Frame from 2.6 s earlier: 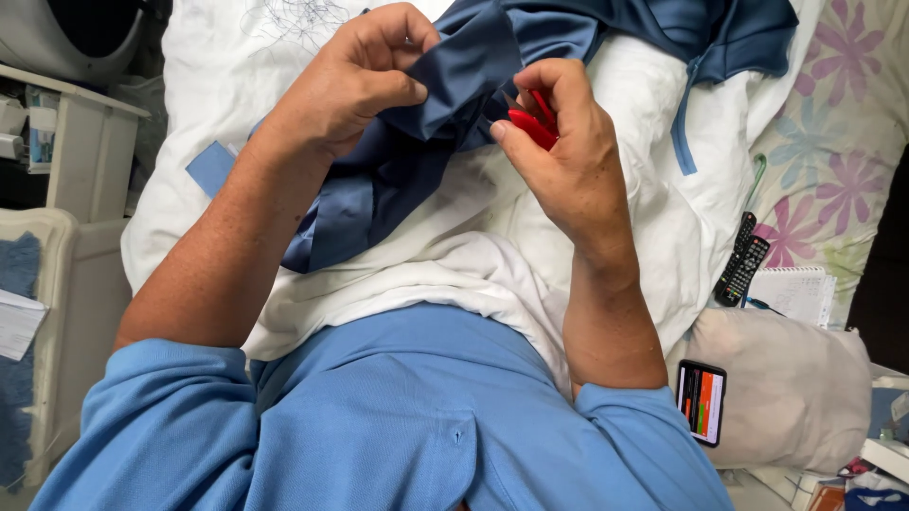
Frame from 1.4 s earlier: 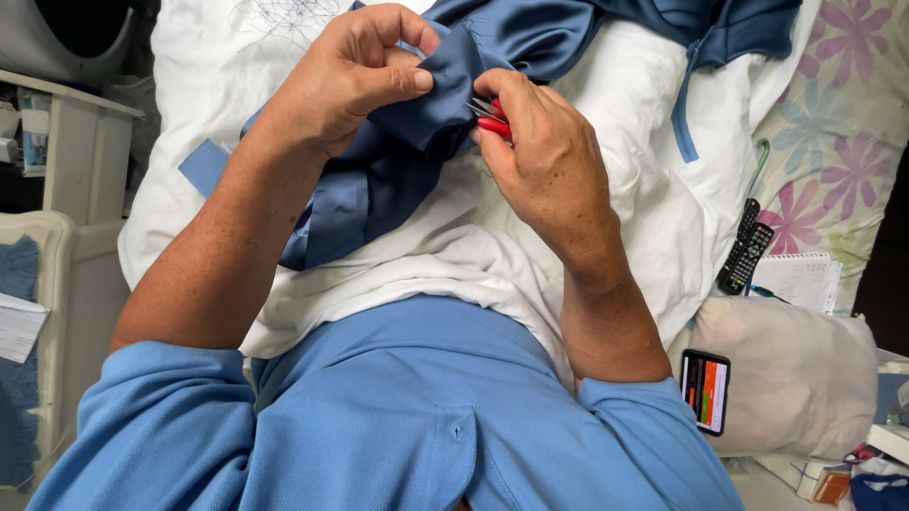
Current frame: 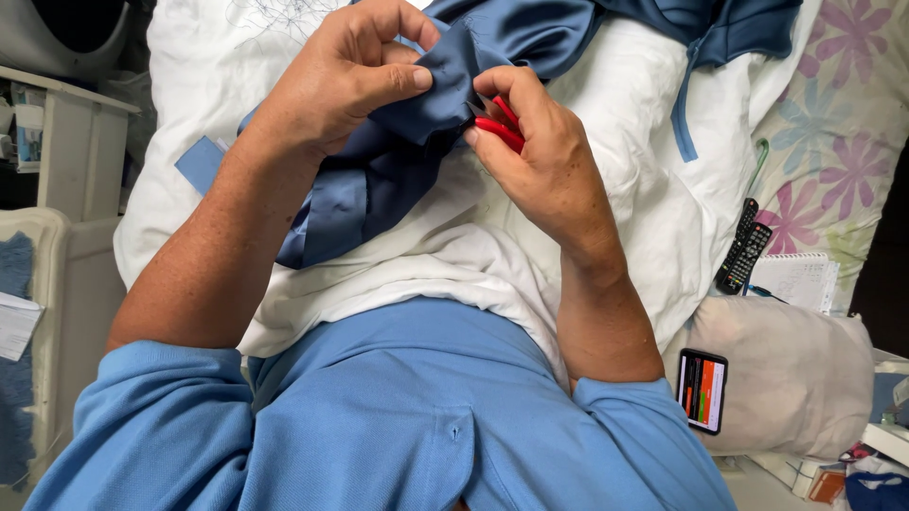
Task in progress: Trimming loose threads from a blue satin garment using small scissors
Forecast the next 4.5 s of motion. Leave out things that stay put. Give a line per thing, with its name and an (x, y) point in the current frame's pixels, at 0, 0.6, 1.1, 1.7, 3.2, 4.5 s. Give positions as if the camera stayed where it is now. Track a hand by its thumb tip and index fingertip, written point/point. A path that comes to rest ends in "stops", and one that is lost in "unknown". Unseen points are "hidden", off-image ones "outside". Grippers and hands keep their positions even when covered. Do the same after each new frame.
left hand: (436, 76)/(434, 53) (438, 76)/(437, 57) (437, 82)/(435, 58) (441, 88)/(439, 70) (426, 78)/(429, 55) (436, 133)/(441, 111)
right hand: (475, 134)/(477, 98) (482, 131)/(480, 95) (474, 127)/(485, 65) (470, 136)/(480, 58) (483, 127)/(483, 134) outside

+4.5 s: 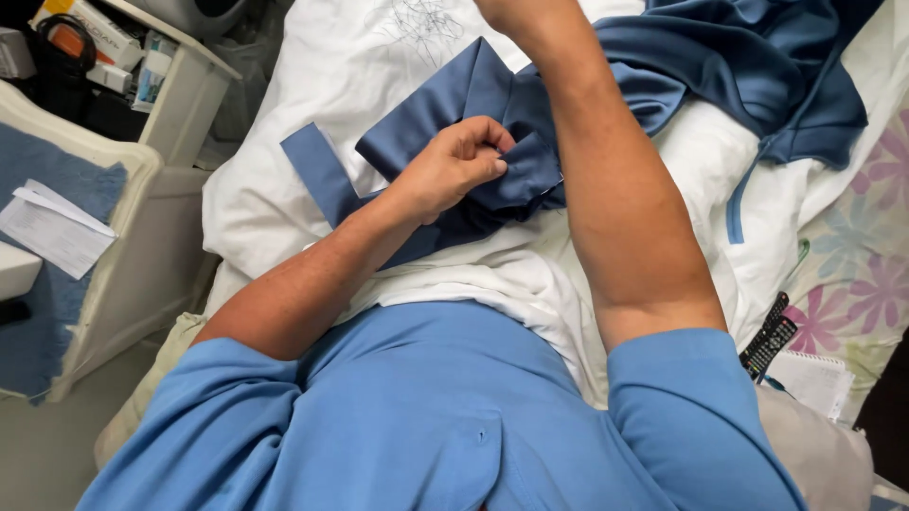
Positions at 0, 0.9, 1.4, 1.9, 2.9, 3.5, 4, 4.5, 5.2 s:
blue satin garment: (528, 135) (543, 129) (575, 119) (587, 119) (578, 124) (564, 118) (576, 128) (593, 139) (562, 114)
red thread snips: hidden (624, 207) (596, 205) (591, 209) (615, 186) (628, 210) (628, 224) (647, 234) (609, 196)
left hand: (503, 170)/(511, 151) (526, 125)/(526, 110) (556, 176)/(541, 127) (566, 139)/(564, 129) (558, 150)/(558, 131) (503, 140)/(529, 114) (548, 93)/(554, 79) (564, 104)/(564, 102) (505, 122)/(509, 115)
right hand: (516, 8)/(554, 27) (574, 140)/(560, 132) (592, 139)/(596, 159) (600, 149)/(593, 149) (585, 155)/(647, 107) (634, 162)/(636, 154) (635, 181)/(637, 174) (659, 191)/(658, 182) (618, 122)/(626, 109)

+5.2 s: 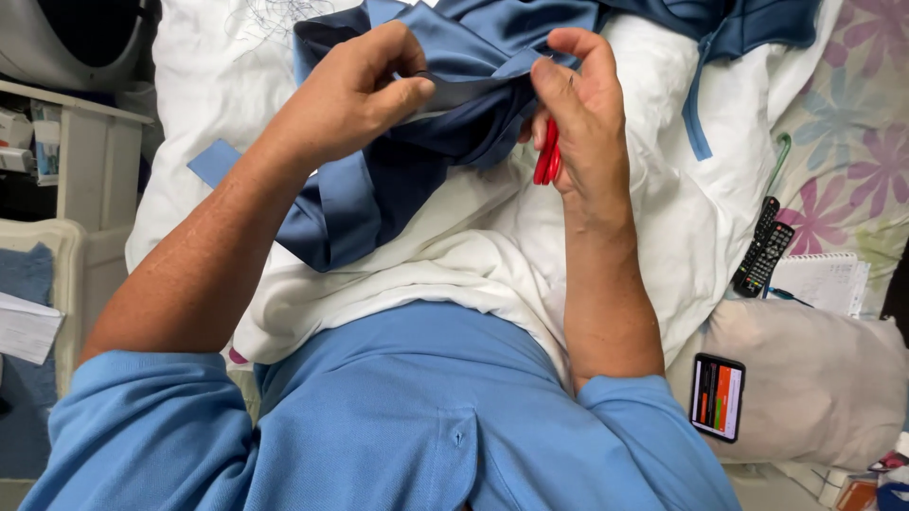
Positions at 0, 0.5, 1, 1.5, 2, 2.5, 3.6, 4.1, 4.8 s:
blue satin garment: (476, 68) (467, 60) (473, 57) (462, 36) (456, 23) (478, 33) (493, 80) (485, 70) (476, 70)
red thread snips: (548, 150) (532, 168) (524, 178) (509, 148) (502, 184) (532, 162) (526, 193) (528, 192) (523, 204)
left hand: (416, 91)/(419, 82) (442, 77)/(416, 94) (448, 71)/(408, 98) (447, 63)/(423, 98) (437, 57)/(425, 92) (444, 57)/(424, 87) (460, 136)/(482, 73) (463, 107)/(446, 122) (447, 127)/(440, 106)
right hand: (538, 65)/(548, 47) (519, 116)/(544, 52) (515, 124)/(539, 66) (469, 125)/(488, 144) (487, 119)/(481, 137) (513, 84)/(518, 93) (513, 136)/(504, 137) (514, 135)/(508, 137) (504, 149)/(503, 131)

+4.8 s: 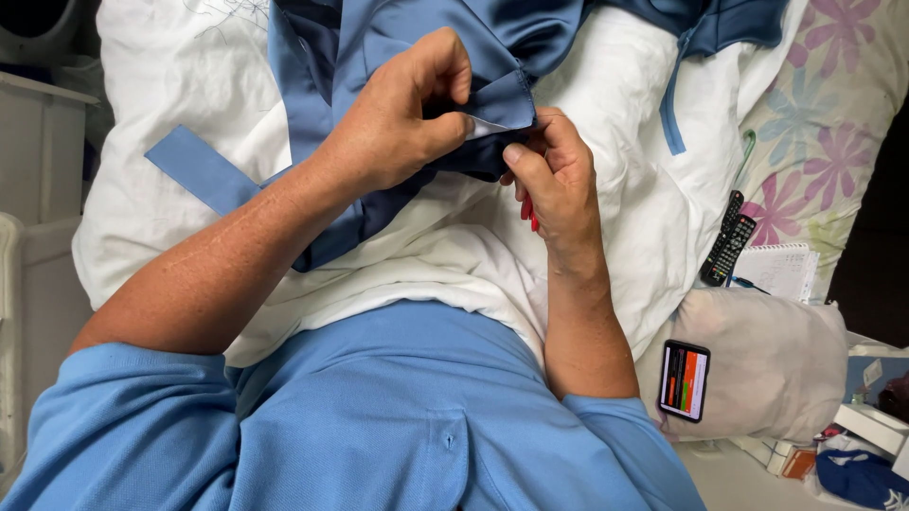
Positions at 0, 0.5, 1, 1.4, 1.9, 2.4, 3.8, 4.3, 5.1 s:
red thread snips: (530, 207) (527, 195) (534, 196) (550, 171) (557, 165) (555, 165) (531, 197) (536, 191) (543, 170)
left hand: (455, 123)/(451, 101) (476, 135)/(480, 111) (480, 130)/(465, 125) (477, 129)/(458, 120) (472, 131)/(472, 128) (470, 134)/(468, 134) (473, 124)/(455, 118) (472, 118)/(456, 115) (468, 122)/(464, 111)
right hand: (514, 149)/(512, 130) (517, 116)/(515, 130) (512, 149)/(522, 109) (518, 150)/(538, 112) (517, 149)/(543, 113) (520, 150)/(539, 109) (513, 197)/(521, 167) (511, 187)/(526, 172) (507, 157)/(536, 98)

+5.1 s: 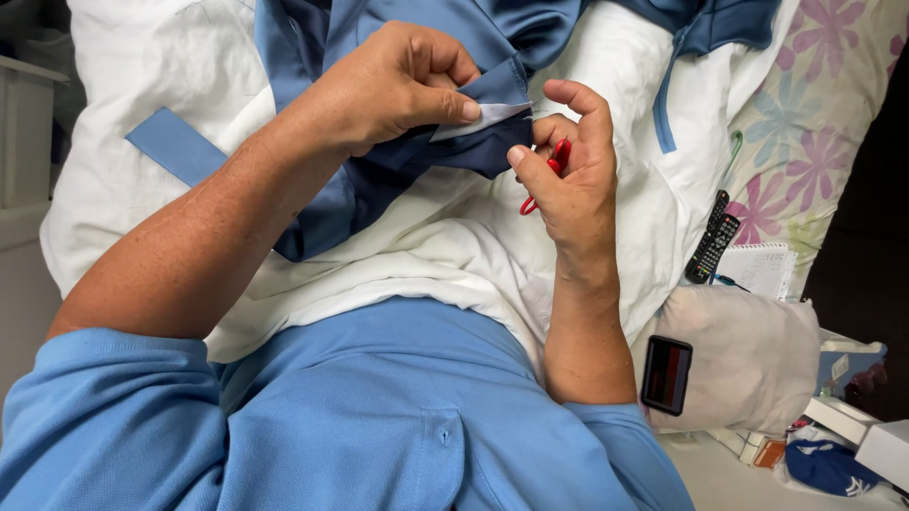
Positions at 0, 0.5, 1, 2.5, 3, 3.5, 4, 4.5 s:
blue satin garment: (491, 60) (488, 58) (485, 59) (503, 34) (494, 44) stops
red thread snips: (551, 166) (550, 163) (552, 164) (534, 152) (540, 169) (542, 153) (557, 136) (516, 159)
left hand: (479, 113)/(475, 101) (476, 102)/(478, 102) (472, 106)/(468, 97) (483, 79)/(493, 61) (477, 95)/(469, 80) (476, 104)/(472, 104) (480, 111)/(467, 110) (481, 108)/(478, 109)
right hand: (516, 151)/(549, 93) (513, 146)/(546, 91) (518, 148)/(547, 94) (505, 151)/(513, 123) (515, 129)/(528, 131) (521, 121)/(529, 119) (541, 133)/(551, 117) (494, 161)/(497, 139)

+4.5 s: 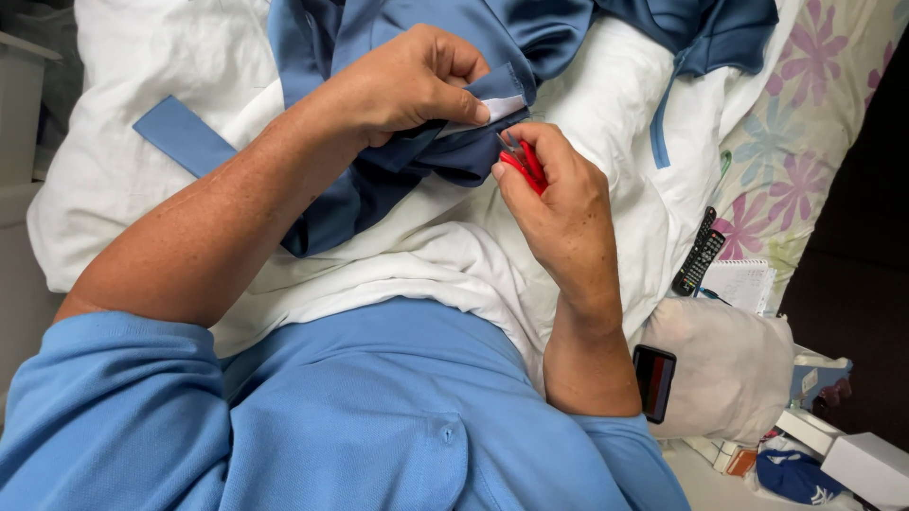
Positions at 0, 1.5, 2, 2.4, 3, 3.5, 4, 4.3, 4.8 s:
blue satin garment: (500, 57) (507, 51) (508, 52) (508, 52) (506, 51) (505, 56) (506, 57) (509, 57) (492, 84)
red thread snips: (523, 165) (525, 161) (524, 162) (523, 163) (523, 159) (518, 160) (513, 156) (534, 159) (553, 112)
left hand: (488, 115)/(485, 116) (492, 116)/(476, 114) (492, 117)/(467, 113) (491, 119)/(450, 106) (491, 120)/(467, 116) (492, 123)/(442, 99) (494, 120)/(455, 104) (488, 105)/(467, 88) (483, 128)/(498, 84)
right hand: (501, 166)/(504, 146) (510, 163)/(507, 145) (510, 163)/(509, 145) (509, 166)/(506, 145) (507, 162)/(509, 147) (506, 170)/(543, 90) (505, 163)/(546, 75) (505, 147)/(536, 83) (520, 115)/(531, 41)

